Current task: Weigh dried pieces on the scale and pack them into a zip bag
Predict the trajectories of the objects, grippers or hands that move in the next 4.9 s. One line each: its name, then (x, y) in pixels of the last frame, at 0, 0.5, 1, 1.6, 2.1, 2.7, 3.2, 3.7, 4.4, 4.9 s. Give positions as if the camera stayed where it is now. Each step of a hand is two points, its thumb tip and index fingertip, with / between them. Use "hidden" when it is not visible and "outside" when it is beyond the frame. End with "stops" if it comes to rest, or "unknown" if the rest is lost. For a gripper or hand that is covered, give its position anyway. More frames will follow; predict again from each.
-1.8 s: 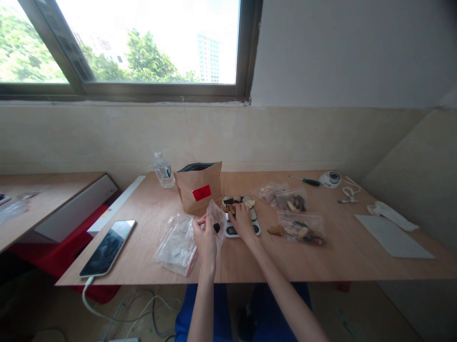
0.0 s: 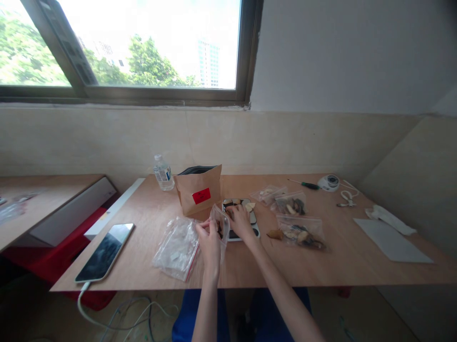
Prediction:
clear zip bag: (220, 229) (217, 229) (214, 229) (217, 230) (217, 229) (217, 227) (218, 227) (221, 229) (225, 225) (233, 227)
dark brown dried pieces: (229, 209) (229, 207) (214, 231) hidden hidden hidden hidden hidden hidden hidden
tan and brown dried pieces: (236, 201) (236, 201) (230, 204) (226, 204) (221, 203) (216, 224) hidden hidden hidden hidden
pale dried slice: (250, 206) (250, 206) (250, 206) (250, 206) (250, 206) (250, 206) (248, 206) (245, 203) (224, 228) hidden
right hand: (228, 215)/(227, 210) (230, 208)/(226, 208) (226, 204)/(227, 195) (225, 206)/(227, 203) (223, 197)/(222, 203) (226, 196)/(219, 201) (248, 210)/(247, 206) (249, 206)/(244, 203) (228, 246)/(237, 218) (249, 226)/(244, 221)

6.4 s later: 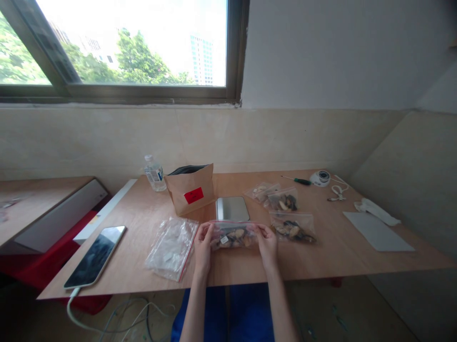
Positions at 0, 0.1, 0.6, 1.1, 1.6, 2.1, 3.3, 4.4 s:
left hand: (213, 226)/(213, 225) (214, 227)/(213, 226) (211, 227)/(211, 227) (212, 229)/(212, 229) (213, 229)/(213, 229) (220, 231)/(221, 232) (221, 233)/(221, 232) (224, 233)/(225, 232)
right hand: (254, 224)/(252, 225) (255, 224)/(252, 224) (256, 226)/(253, 225) (248, 229)/(246, 227) (249, 228)/(248, 227) (246, 230)/(245, 228) (243, 232)/(243, 231) (240, 233)/(237, 231)

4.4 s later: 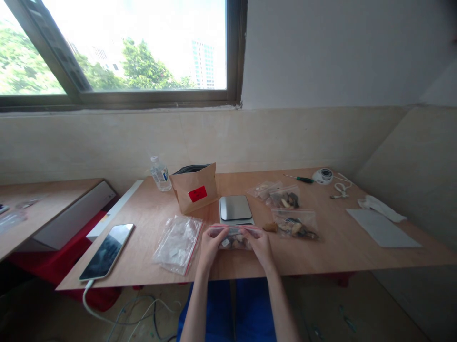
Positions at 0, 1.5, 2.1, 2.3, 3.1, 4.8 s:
clear zip bag: (235, 237) (237, 234) (236, 229) (241, 229) (299, 222) (294, 214)
brown paper pouch with red label: (195, 188) (195, 188) (195, 188) (195, 188) (195, 188) (201, 203)
left hand: (228, 230)/(229, 228) (233, 228)/(234, 230) (217, 211)/(227, 227) (214, 212)/(228, 225) (209, 224)/(219, 233) (202, 205)/(205, 201)
right hand: (243, 229)/(240, 228) (243, 225)/(240, 227) (256, 214)/(244, 223) (270, 212)/(261, 224) (292, 222)/(304, 216) (200, 216)/(200, 213)

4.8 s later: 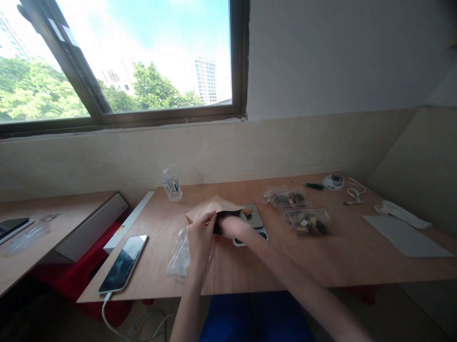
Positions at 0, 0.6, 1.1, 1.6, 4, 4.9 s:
brown dried strips: hidden hidden (221, 224) (250, 212) stops
left hand: (214, 215)/(217, 211) (214, 216)/(216, 213) (213, 214)/(216, 210) (210, 208)/(211, 205) (219, 223)/(219, 218) (210, 216)/(209, 212)

